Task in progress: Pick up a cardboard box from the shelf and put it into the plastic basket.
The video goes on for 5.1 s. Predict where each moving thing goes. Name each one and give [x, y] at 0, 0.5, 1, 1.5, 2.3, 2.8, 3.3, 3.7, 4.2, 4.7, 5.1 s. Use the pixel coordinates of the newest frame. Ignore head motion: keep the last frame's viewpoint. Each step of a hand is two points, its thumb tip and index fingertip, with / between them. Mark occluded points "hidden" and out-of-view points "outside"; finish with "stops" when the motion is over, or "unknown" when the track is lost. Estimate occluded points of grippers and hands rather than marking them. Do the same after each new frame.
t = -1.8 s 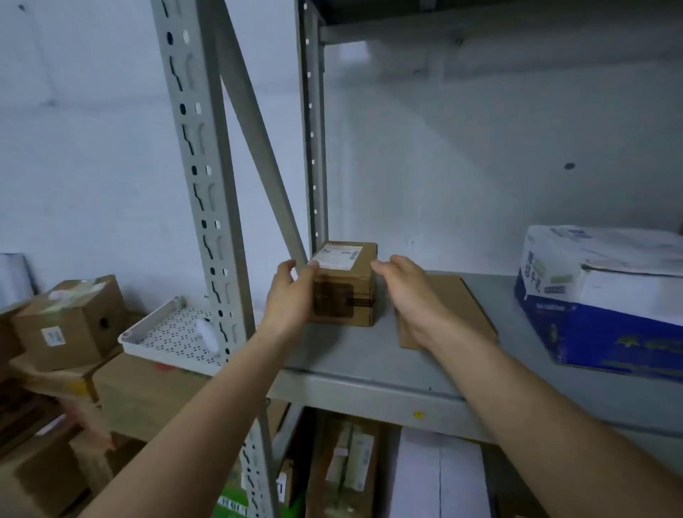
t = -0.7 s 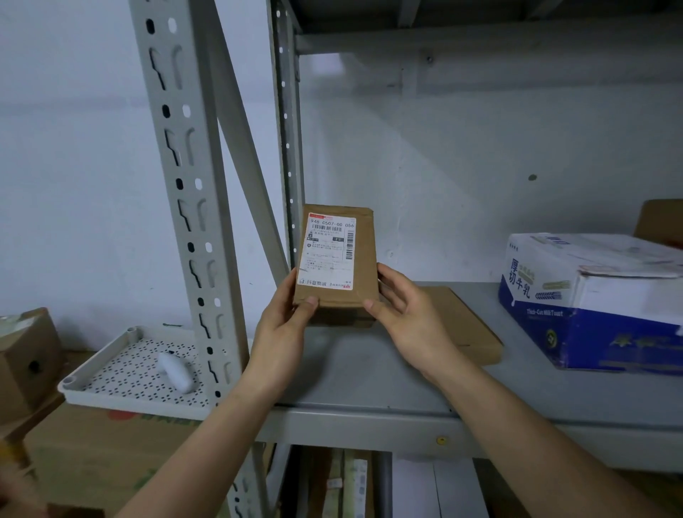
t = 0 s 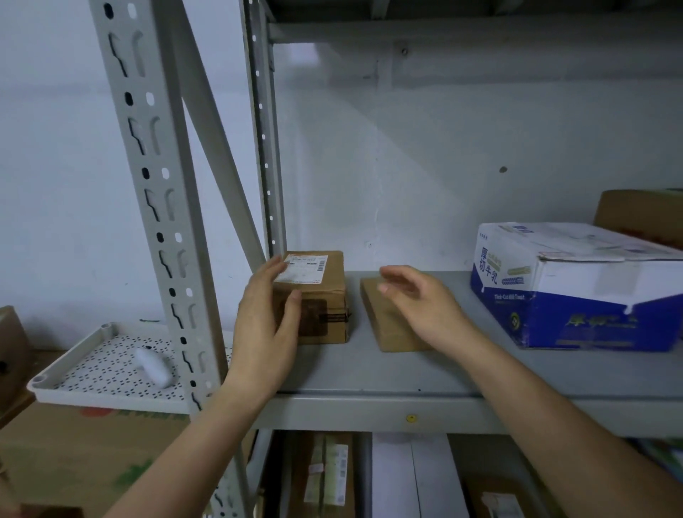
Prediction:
flat brown box with red-edged stickers: [391, 318] [391, 318] [418, 282] [432, 271] [444, 264] [434, 271] [429, 276] [433, 274] outside hidden hidden
left hand: [294, 291]/[285, 259] [406, 347]/[393, 312] [412, 332]/[387, 278] [388, 319]/[385, 259] [404, 320]/[384, 270] [393, 324]/[377, 274] [385, 328]/[370, 278] [383, 324]/[378, 278] [627, 470]/[627, 397] unknown
right hand: [380, 285]/[378, 266] [419, 323]/[426, 291] [427, 332]/[435, 279] [461, 300]/[462, 278] [491, 336]/[478, 319] [486, 340]/[482, 317] [476, 347]/[474, 310] [462, 364]/[492, 296] outside unknown

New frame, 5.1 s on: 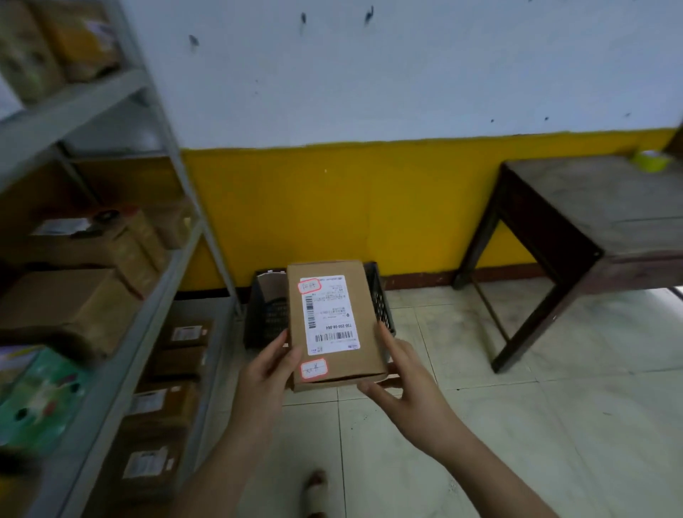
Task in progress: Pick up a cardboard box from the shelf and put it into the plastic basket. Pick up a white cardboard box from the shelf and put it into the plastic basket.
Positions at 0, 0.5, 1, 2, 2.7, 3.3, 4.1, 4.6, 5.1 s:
flat brown box with red-edged stickers: [335, 323] [360, 272] [354, 277] [338, 305] [337, 292] [337, 292] hidden hidden hidden
left hand: [302, 351]/[296, 326] [346, 278]/[347, 271] [347, 286]/[348, 280] [339, 315]/[337, 312] [324, 259]/[327, 258] [290, 152]/[293, 150] [279, 142]/[268, 136] outside unknown
right hand: [362, 380]/[382, 318] [374, 289]/[377, 273] [369, 283]/[367, 286] [349, 320]/[347, 319] [343, 258]/[338, 258] [328, 141]/[322, 142] [282, 124]/[279, 124] [188, 308]/[188, 317] unknown

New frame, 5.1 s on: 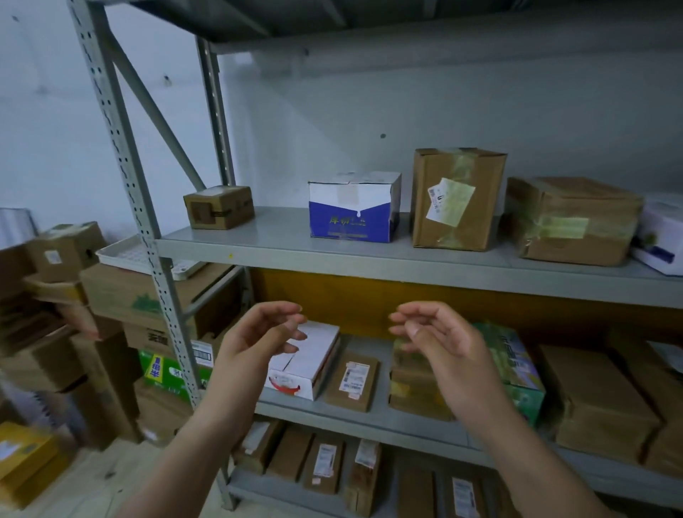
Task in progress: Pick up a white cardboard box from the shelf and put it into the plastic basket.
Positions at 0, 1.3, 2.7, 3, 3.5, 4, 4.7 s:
white and blue printed box: [354, 206] [342, 205] [298, 223] [299, 226] [329, 216] [461, 292] outside
left hand: [293, 323]/[299, 312] [305, 175]/[316, 191] [230, 272]/[244, 245] [234, 279]/[244, 246] [254, 250]/[286, 225] [367, 298]/[408, 275] outside
right hand: [408, 327]/[398, 314] [375, 178]/[369, 191] [329, 276]/[335, 246] [328, 279]/[340, 250] [347, 263]/[385, 249] [494, 349]/[537, 346] outside

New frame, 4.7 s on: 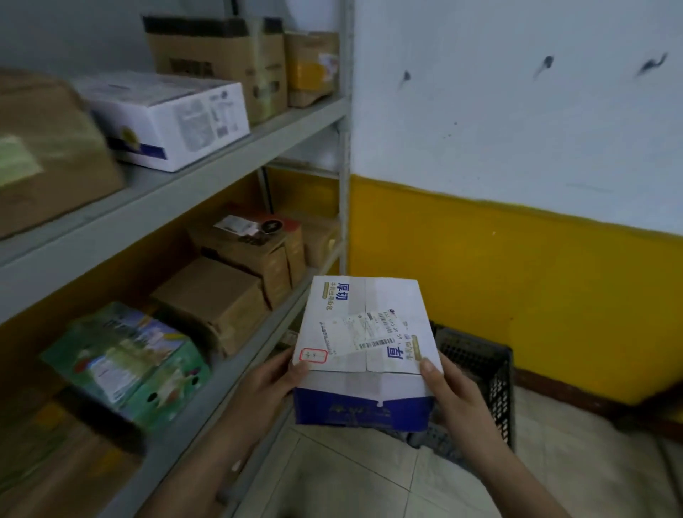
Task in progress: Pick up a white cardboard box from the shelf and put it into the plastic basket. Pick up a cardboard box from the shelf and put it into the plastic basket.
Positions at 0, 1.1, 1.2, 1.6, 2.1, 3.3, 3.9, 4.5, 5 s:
white and blue printed box: [365, 347] [388, 336] [387, 344] [384, 346] [384, 345] [408, 220] hidden hidden hidden
left hand: [314, 355]/[315, 344] [368, 336]/[371, 332] [367, 344]/[371, 341] [369, 353]/[369, 351] [373, 355]/[369, 351] [371, 195]/[379, 194] [232, 179]/[231, 167] outside unknown
right hand: [425, 362]/[414, 341] [401, 339]/[403, 348] [399, 350]/[401, 354] [396, 362]/[401, 359] [396, 363]/[398, 359] [406, 197]/[397, 197] [296, 163]/[281, 167] outside outside

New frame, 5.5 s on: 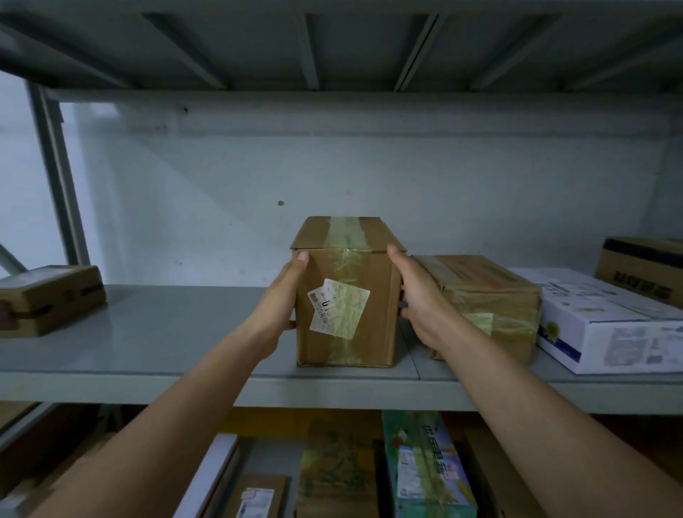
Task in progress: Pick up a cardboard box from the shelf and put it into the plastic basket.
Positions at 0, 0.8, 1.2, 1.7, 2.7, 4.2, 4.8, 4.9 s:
large brown box with yellowish tape and red lettering: [348, 293] [406, 509] outside outside [258, 453] outside outside outside
left hand: [302, 249]/[308, 258] outside outside outside outside unknown
right hand: [389, 242]/[379, 252] outside unknown

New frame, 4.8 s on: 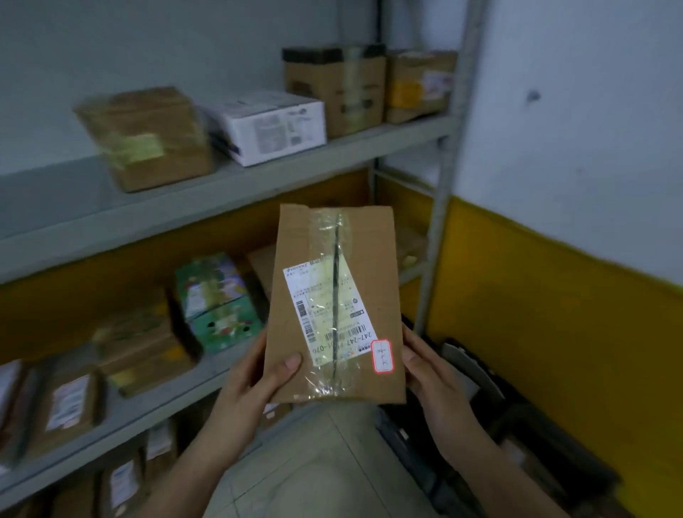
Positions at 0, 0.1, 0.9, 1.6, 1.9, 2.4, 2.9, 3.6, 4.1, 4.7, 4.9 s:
large brown box with yellowish tape and red lettering: [336, 303] [376, 314] [542, 406] [558, 485] [562, 489] [564, 490] [565, 493] [562, 491] [556, 489] [560, 495] [561, 495]
left hand: [297, 362]/[295, 327] [337, 356]/[339, 329] [508, 404]/[510, 394] [530, 488]/[527, 477] [534, 495]/[536, 481] [541, 495]/[535, 483] [539, 491]/[534, 485] [513, 473]/[509, 473] [500, 468]/[489, 460] [497, 475]/[489, 470] [496, 472]/[491, 470]
right hand: [401, 351]/[390, 322] [433, 362]/[424, 332] [560, 448]/[565, 435] [565, 506]/[564, 507] [554, 505]/[568, 497] [548, 516]/[561, 497] outside/[561, 509] [527, 512]/[548, 484] [528, 517]/[543, 482] outside/[548, 489] outside/[549, 489]

